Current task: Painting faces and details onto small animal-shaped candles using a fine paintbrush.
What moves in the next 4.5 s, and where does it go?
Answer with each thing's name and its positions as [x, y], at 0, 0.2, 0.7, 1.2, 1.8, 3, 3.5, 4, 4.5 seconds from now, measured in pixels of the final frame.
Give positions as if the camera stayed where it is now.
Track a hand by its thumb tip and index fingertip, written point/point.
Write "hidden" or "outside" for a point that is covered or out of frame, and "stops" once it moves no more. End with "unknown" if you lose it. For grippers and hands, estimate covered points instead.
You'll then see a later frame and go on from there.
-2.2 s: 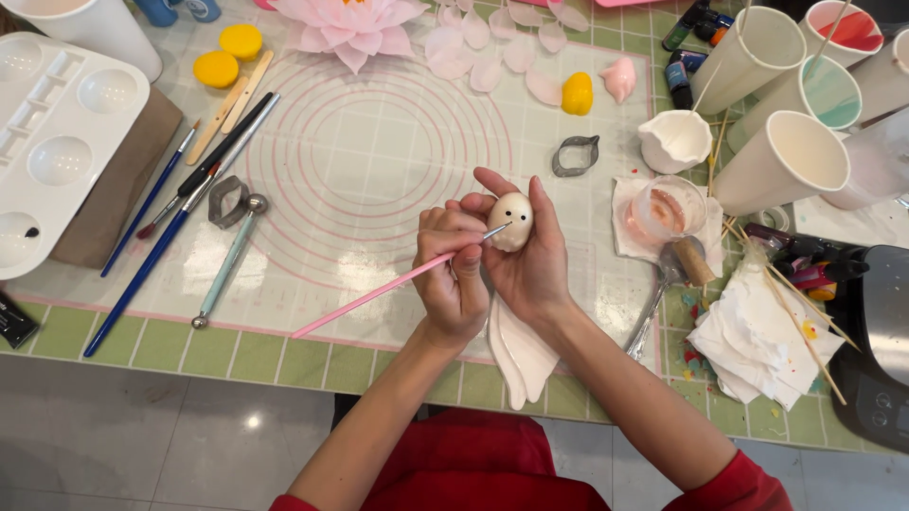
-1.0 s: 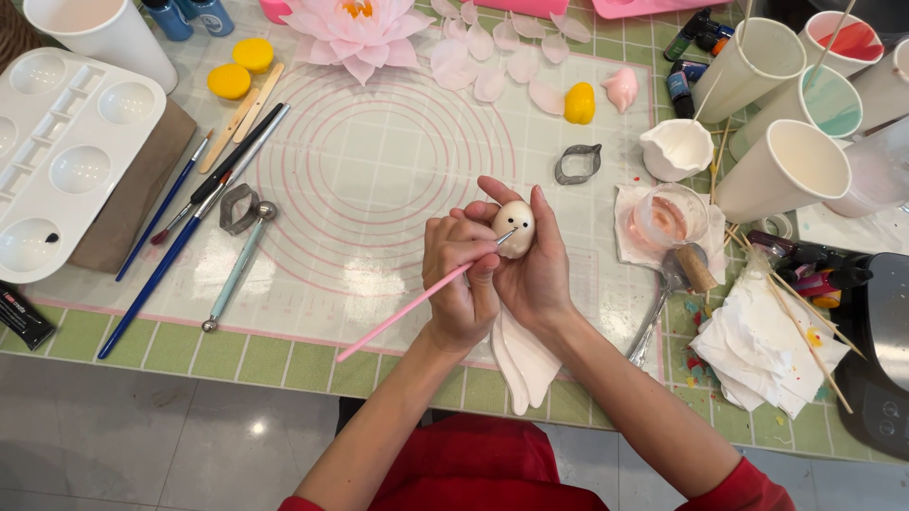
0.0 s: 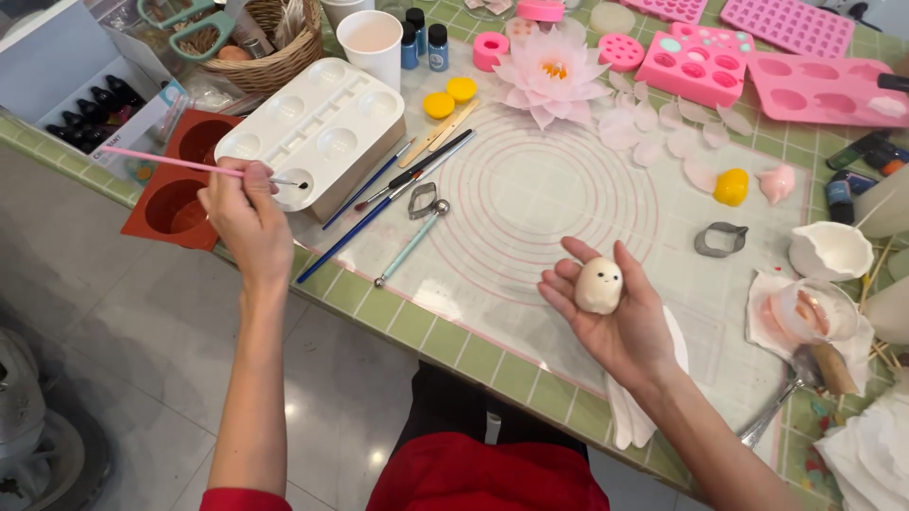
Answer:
pink fine paintbrush: [203, 166] [210, 167] [206, 162] [186, 178] [493, 283] [504, 295] [503, 299] [510, 301] [514, 303]
small white animal-shaped candle: [598, 285] [583, 283] [576, 279] [580, 279] [604, 269] [595, 271] stops
left hand: [249, 161]/[262, 174] [256, 163]/[267, 174] [254, 161]/[264, 173] [229, 159]/[256, 171] [577, 265]/[569, 264] [582, 274]/[575, 274] [576, 275]/[570, 275] [583, 276]/[575, 277] [584, 276]/[579, 277]
right hand: [624, 244]/[568, 242] [607, 243]/[553, 239] [598, 241]/[548, 237] [605, 242]/[553, 237] [639, 238]/[585, 222] [627, 239]/[573, 228] stops

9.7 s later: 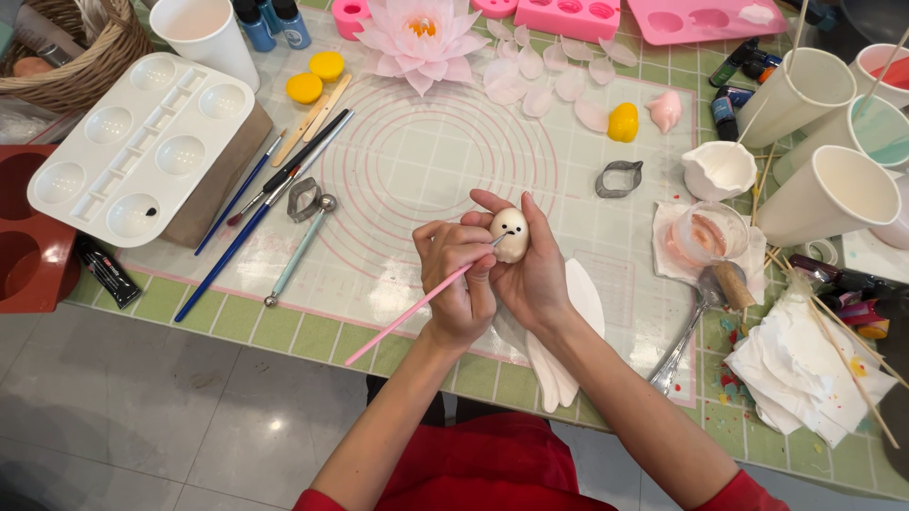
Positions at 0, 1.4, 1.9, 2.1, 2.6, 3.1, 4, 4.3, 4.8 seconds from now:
pink fine paintbrush: [428, 298] [428, 297] [429, 299] [430, 300] [233, 319] outside [5, 191] [2, 207] [414, 269]
left hand: [493, 250]/[488, 250] [493, 249]/[487, 251] [495, 252]/[488, 252] [498, 253]/[491, 253] [334, 238]/[329, 248] [73, 174]/[81, 186] [98, 192]/[97, 199] [77, 179]/[88, 187] [497, 233]/[485, 227]
right hand: [532, 197]/[478, 195] [533, 196]/[478, 195] [533, 197]/[478, 195] [533, 198]/[478, 196] [530, 196]/[476, 195] [516, 201]/[465, 205] [519, 200]/[466, 204] [521, 200]/[467, 204] [552, 194]/[495, 187]

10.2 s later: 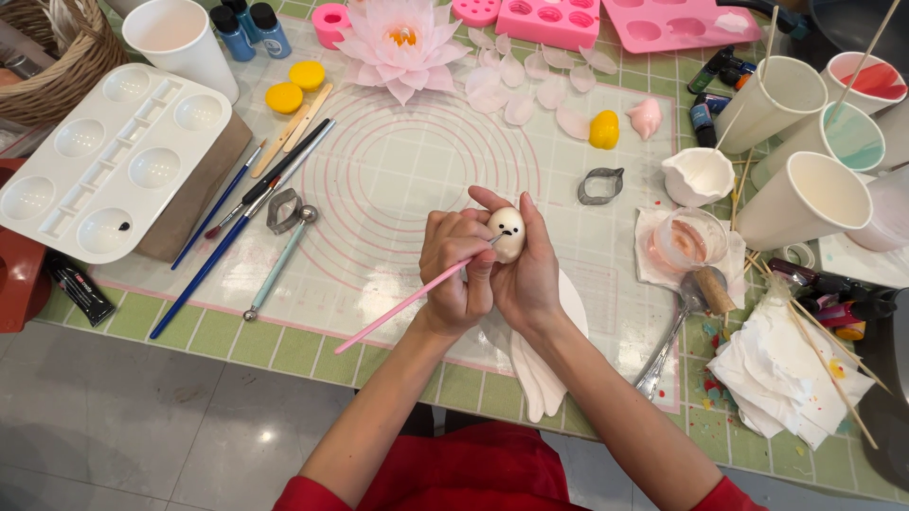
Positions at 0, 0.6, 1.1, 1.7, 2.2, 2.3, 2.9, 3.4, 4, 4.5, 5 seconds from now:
pink fine paintbrush: [422, 291] [419, 290] [416, 292] [418, 290] [418, 290] [418, 290] [417, 292] [422, 294] [416, 293] [422, 293] [274, 234]
left hand: [496, 247]/[486, 244] [495, 246]/[485, 243] [491, 246]/[483, 245] [491, 245]/[484, 243] [491, 245]/[481, 245] [491, 244]/[482, 244] [491, 247]/[481, 245] [498, 251]/[488, 247] [492, 250]/[484, 245] [498, 250]/[490, 245] [393, 221]/[400, 222]
right hand: [532, 199]/[476, 192] [530, 199]/[473, 194] [530, 199]/[472, 193] [529, 199]/[472, 192] [529, 199]/[473, 192] [530, 199]/[474, 192] [530, 200]/[474, 192] [528, 200]/[470, 194] [529, 201]/[471, 194] [529, 201]/[472, 194] [550, 187]/[474, 190]

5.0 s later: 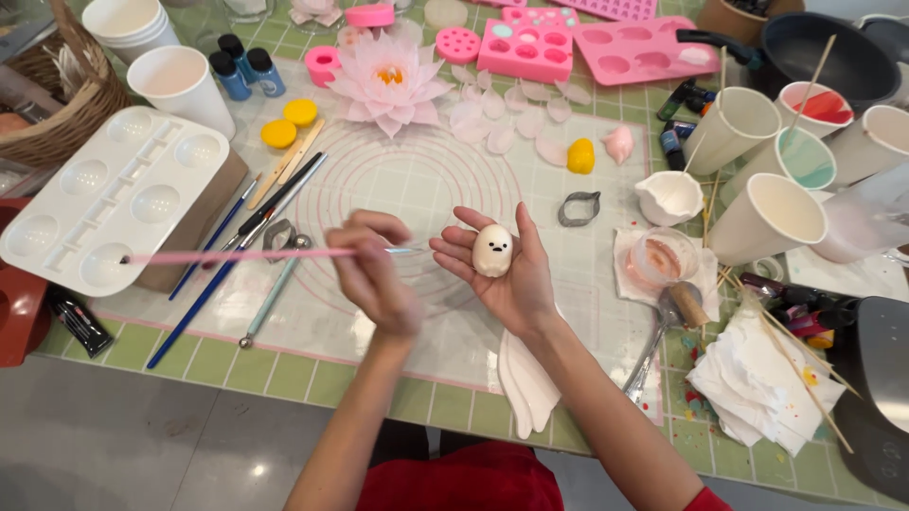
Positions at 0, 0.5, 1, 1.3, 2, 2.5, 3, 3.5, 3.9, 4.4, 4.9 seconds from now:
pink fine paintbrush: [267, 255] [444, 247] [501, 232] [507, 227] [519, 224] [527, 232] [519, 134] [578, 91] [589, 95] [586, 94] [594, 61]
small white animal-shaped candle: [493, 250] [513, 239] [521, 240] [523, 237] [522, 239] [525, 241] [512, 170] [578, 131] [577, 143] [573, 145] [581, 140]
left hand: [378, 240]/[385, 241] [493, 285]/[470, 218] [514, 273]/[525, 220] [518, 272]/[529, 214] [507, 269]/[522, 213] [518, 266]/[527, 223] [508, 199]/[508, 146] [576, 155]/[583, 97] [572, 160]/[585, 106] [568, 161]/[582, 99] [578, 141]/[592, 66]
right hand: [526, 205]/[456, 210] [560, 194]/[483, 201] [571, 201]/[498, 201] [575, 202]/[503, 204] [571, 205]/[502, 199] [572, 205]/[501, 194] [600, 238]/[578, 221] [584, 251]/[559, 243] [579, 246]/[555, 240] stops

